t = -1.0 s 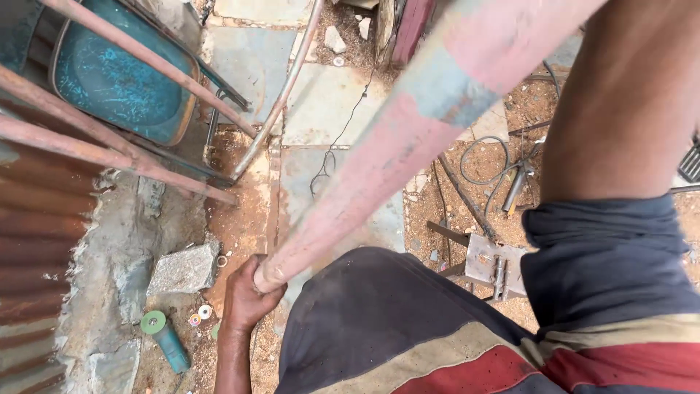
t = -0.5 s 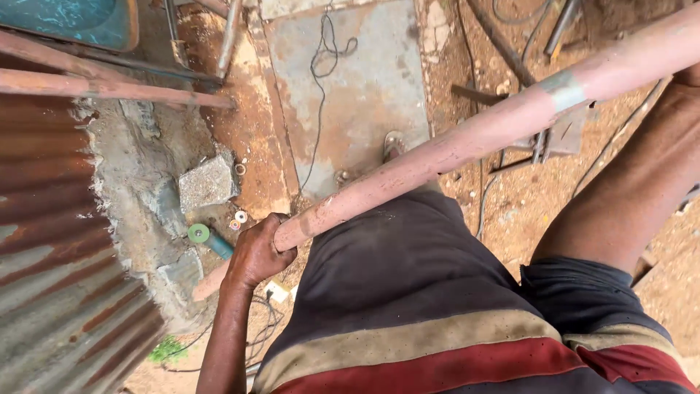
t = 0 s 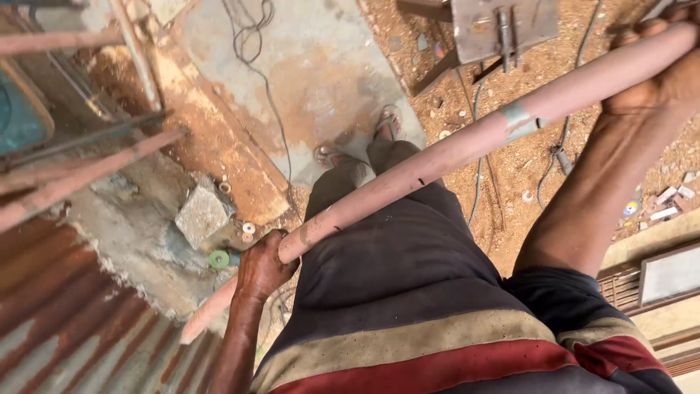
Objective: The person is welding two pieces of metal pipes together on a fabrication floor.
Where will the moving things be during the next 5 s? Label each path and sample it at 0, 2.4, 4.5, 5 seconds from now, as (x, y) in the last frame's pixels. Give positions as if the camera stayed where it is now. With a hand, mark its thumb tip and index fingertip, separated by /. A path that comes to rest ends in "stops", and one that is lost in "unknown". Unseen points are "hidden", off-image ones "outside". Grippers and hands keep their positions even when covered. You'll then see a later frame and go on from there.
curved pink pipe with attached grey pipes: (366, 199) (536, 153) (540, 186) (526, 185)
left hand: (297, 254)/(286, 235) outside unknown
right hand: outside/(694, 29) (590, 312)/(582, 310) (539, 306)/(534, 304) (522, 296)/(519, 294)

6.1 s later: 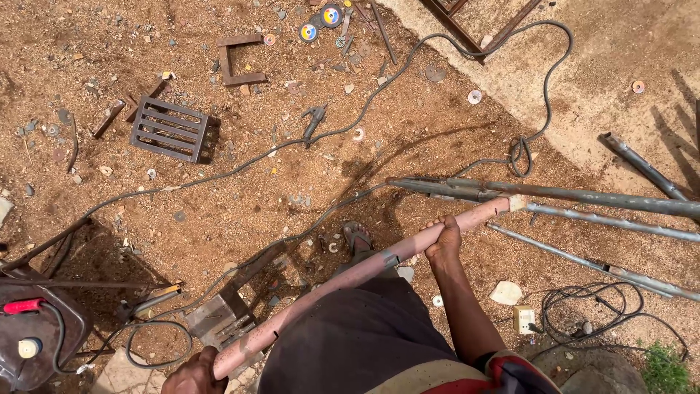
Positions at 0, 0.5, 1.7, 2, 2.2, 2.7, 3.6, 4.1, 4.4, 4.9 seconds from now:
curved pink pipe with attached grey pipes: (328, 289) (326, 281) (270, 214) (226, 170) (233, 146) (235, 101) outside outside outside outside
left hand: (220, 379)/(214, 357) (221, 366)/(216, 345) (156, 218)/(154, 202) (141, 149)/(150, 135) (144, 115)/(161, 97) (168, 41)/(175, 37) outside outside outside outside
right hand: (443, 216)/(441, 218) (447, 204)/(445, 207) (448, 203)/(443, 204) (427, 191)/(424, 187) (430, 198)/(425, 194) (416, 212)/(411, 205) outside outside outside outside

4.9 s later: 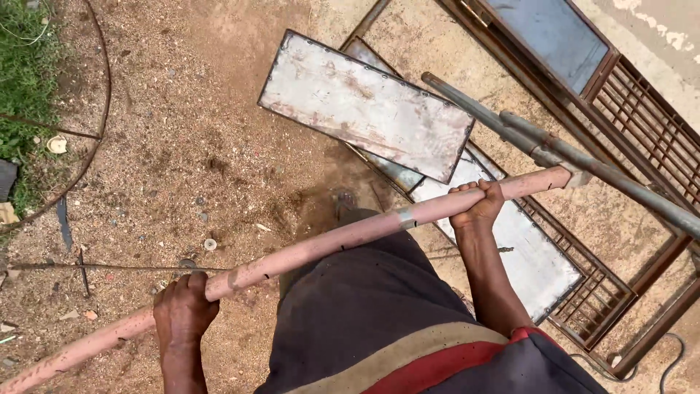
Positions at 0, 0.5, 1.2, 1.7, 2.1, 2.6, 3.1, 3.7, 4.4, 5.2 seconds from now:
curved pink pipe with attached grey pipes: (290, 258) (196, 105) outside outside outside outside outside outside outside (179, 166)
left hand: (208, 289)/(203, 282) (108, 127)/(103, 119) outside outside outside outside outside outside outside (259, 119)/(263, 127)
right hand: (486, 181)/(481, 185) (410, 63)/(406, 68) outside outside outside outside outside outside (45, 68)/(44, 65) outside

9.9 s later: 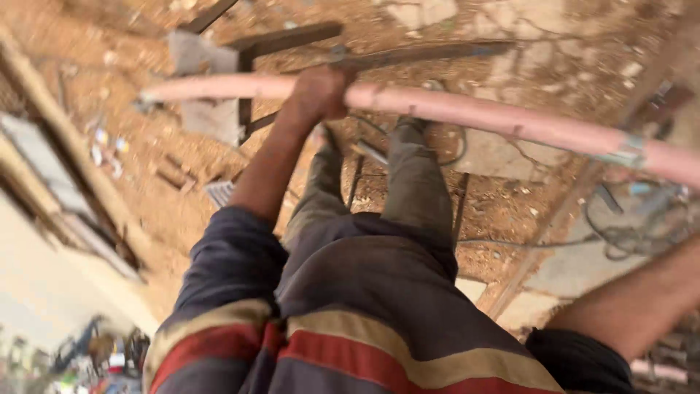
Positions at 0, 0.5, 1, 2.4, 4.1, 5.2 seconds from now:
curved pink pipe with attached grey pipes: (459, 111) (413, 51) (427, 59) outside (583, 12) outside
red welding electrode holder: hidden hidden hidden (378, 252) outside outside
left hand: (334, 106)/(347, 81) (353, 61)/(356, 31) (348, 65)/(350, 36) (309, 31)/outside (481, 30)/outside outside

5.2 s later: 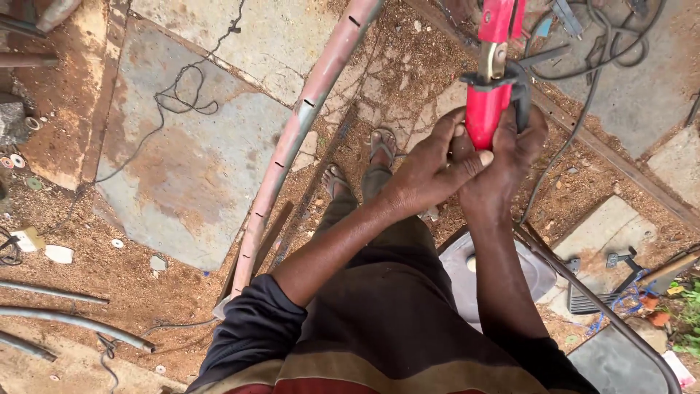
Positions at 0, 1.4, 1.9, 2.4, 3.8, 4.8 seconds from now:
curved pink pipe with attached grey pipes: (301, 118) (297, 136) (272, 171) (243, 210) (296, 137) (296, 137)
red welding electrode holder: (493, 74) hidden (509, 170) (548, 155) (513, 100) (495, 94)
left hand: (493, 167)/(472, 105) (304, 144)/(280, 125) unknown

